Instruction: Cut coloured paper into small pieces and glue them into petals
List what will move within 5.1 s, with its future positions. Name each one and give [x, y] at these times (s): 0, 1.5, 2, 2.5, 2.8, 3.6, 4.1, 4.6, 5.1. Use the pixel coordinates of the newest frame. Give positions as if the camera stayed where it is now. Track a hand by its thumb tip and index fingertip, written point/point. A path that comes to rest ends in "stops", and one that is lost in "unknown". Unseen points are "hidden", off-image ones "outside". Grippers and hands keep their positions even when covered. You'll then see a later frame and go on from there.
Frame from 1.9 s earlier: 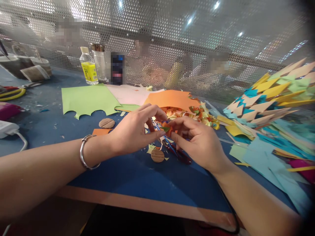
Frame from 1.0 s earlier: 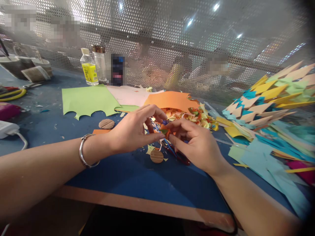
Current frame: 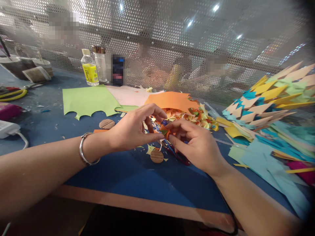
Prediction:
left hand: [162, 136]/[163, 120] [159, 129]/[161, 128] [159, 130]/[158, 131] [157, 129]/[159, 129] [158, 129]/[160, 130] [155, 132]/[158, 133] [154, 136]/[156, 137] stops
right hand: [167, 136]/[166, 130] [168, 134]/[166, 130] [168, 133]/[166, 129] [168, 132]/[166, 129] [168, 132]/[166, 129] [167, 134]/[164, 131] [165, 136]/[163, 135] [165, 138]/[163, 138] [165, 138]/[161, 138]

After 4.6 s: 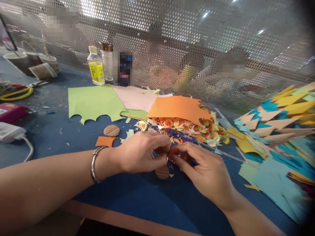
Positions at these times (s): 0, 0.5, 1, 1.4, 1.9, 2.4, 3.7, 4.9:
small orange and green paper flower: [169, 149] [171, 149] hidden hidden hidden [168, 149] [163, 127] [156, 116]
blue hot glue gun: [183, 137] [183, 137] [183, 137] [183, 137] [183, 137] [183, 137] [183, 137] [209, 127]
left hand: [162, 154]/[165, 156] [162, 153]/[163, 154] [160, 157]/[162, 159] [162, 157]/[164, 158] [159, 154]/[159, 157] [160, 150]/[160, 151] [155, 126]/[155, 125] [152, 117]/[151, 116]
right hand: [174, 155]/[171, 154] [173, 154]/[169, 154] [174, 158]/[171, 160] [173, 159]/[170, 158] [168, 159]/[166, 159] [175, 150]/[170, 148] [189, 132]/[188, 131] [217, 126]/[218, 128]

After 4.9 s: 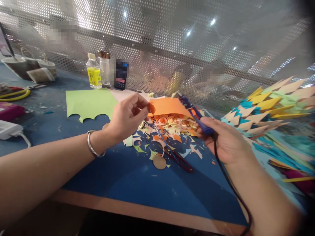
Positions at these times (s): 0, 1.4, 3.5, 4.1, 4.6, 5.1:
small orange and green paper flower: [152, 109] [155, 114] [156, 122] [155, 122] [155, 119] [153, 113]
blue hot glue gun: [198, 119] [201, 117] hidden [196, 124] [197, 121] [188, 130]
left hand: [149, 110]/[147, 109] [156, 115]/[152, 115] [156, 123]/[153, 121] [154, 123]/[152, 122] [155, 121]/[152, 118] [153, 113]/[150, 112]
right hand: [204, 117]/[205, 119] [193, 125]/[191, 128] unknown

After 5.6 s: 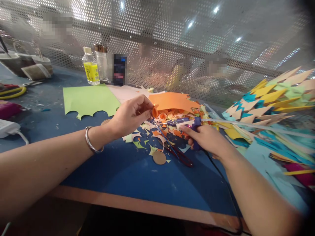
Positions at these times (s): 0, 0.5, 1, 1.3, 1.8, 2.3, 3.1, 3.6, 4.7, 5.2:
small orange and green paper flower: [155, 112] [156, 113] [156, 114] [157, 113] [157, 114] [157, 114] [159, 123] [161, 127] [162, 125] [163, 127]
blue hot glue gun: [188, 126] [182, 134] [177, 130] stops
left hand: [153, 113]/[151, 111] [153, 115]/[151, 112] [153, 115]/[152, 113] [153, 115]/[152, 113] [153, 116]/[152, 114] [154, 116]/[152, 115] [154, 123]/[155, 122] [157, 127]/[157, 127] [157, 128]/[157, 128] [156, 129]/[157, 131]
right hand: [178, 128]/[188, 141] [178, 130]/[187, 137] [160, 152]/[157, 150] [160, 148]/[158, 151] [158, 151]/[154, 151] [158, 148]/[156, 150] [175, 134]/[172, 134] [175, 133]/[171, 132] [170, 134]/[171, 129] [170, 134]/[169, 132]

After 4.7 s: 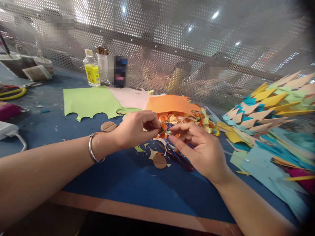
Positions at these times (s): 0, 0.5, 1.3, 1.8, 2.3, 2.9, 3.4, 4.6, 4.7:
small orange and green paper flower: [163, 128] [164, 131] [164, 131] [163, 128] [164, 130] [165, 130] [166, 130] [166, 134] [166, 134]
left hand: [157, 132]/[158, 132] [157, 132]/[158, 134] [157, 133]/[157, 136] [157, 130]/[157, 131] [159, 133]/[158, 134] [157, 133]/[159, 136] [157, 132]/[159, 134] [159, 125]/[157, 123] [157, 123]/[156, 120]

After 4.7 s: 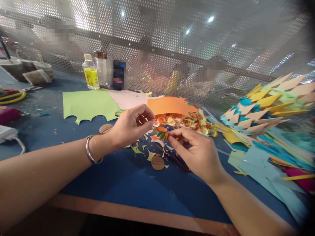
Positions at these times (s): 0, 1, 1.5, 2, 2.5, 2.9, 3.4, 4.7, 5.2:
small orange and green paper flower: [163, 136] [167, 132] [180, 124] [190, 122] [205, 119] hidden hidden hidden hidden
blue hot glue gun: [175, 136] [175, 136] [175, 136] [175, 136] [175, 136] [175, 136] [179, 139] [202, 132] [197, 137]
left hand: [155, 125]/[153, 122] [157, 134]/[157, 124] [152, 128]/[152, 126] [149, 130]/[150, 127] [147, 129]/[148, 127] [145, 125]/[148, 125] [130, 125]/[127, 125] [164, 130]/[159, 134] [152, 111]/[150, 116]
right hand: [170, 138]/[168, 139] [174, 134]/[174, 136] [186, 127]/[186, 128] [194, 124]/[195, 125] [214, 118]/[214, 121] [196, 125]/[197, 127] [180, 141]/[187, 141] [195, 145]/[207, 148] [191, 148]/[204, 153]

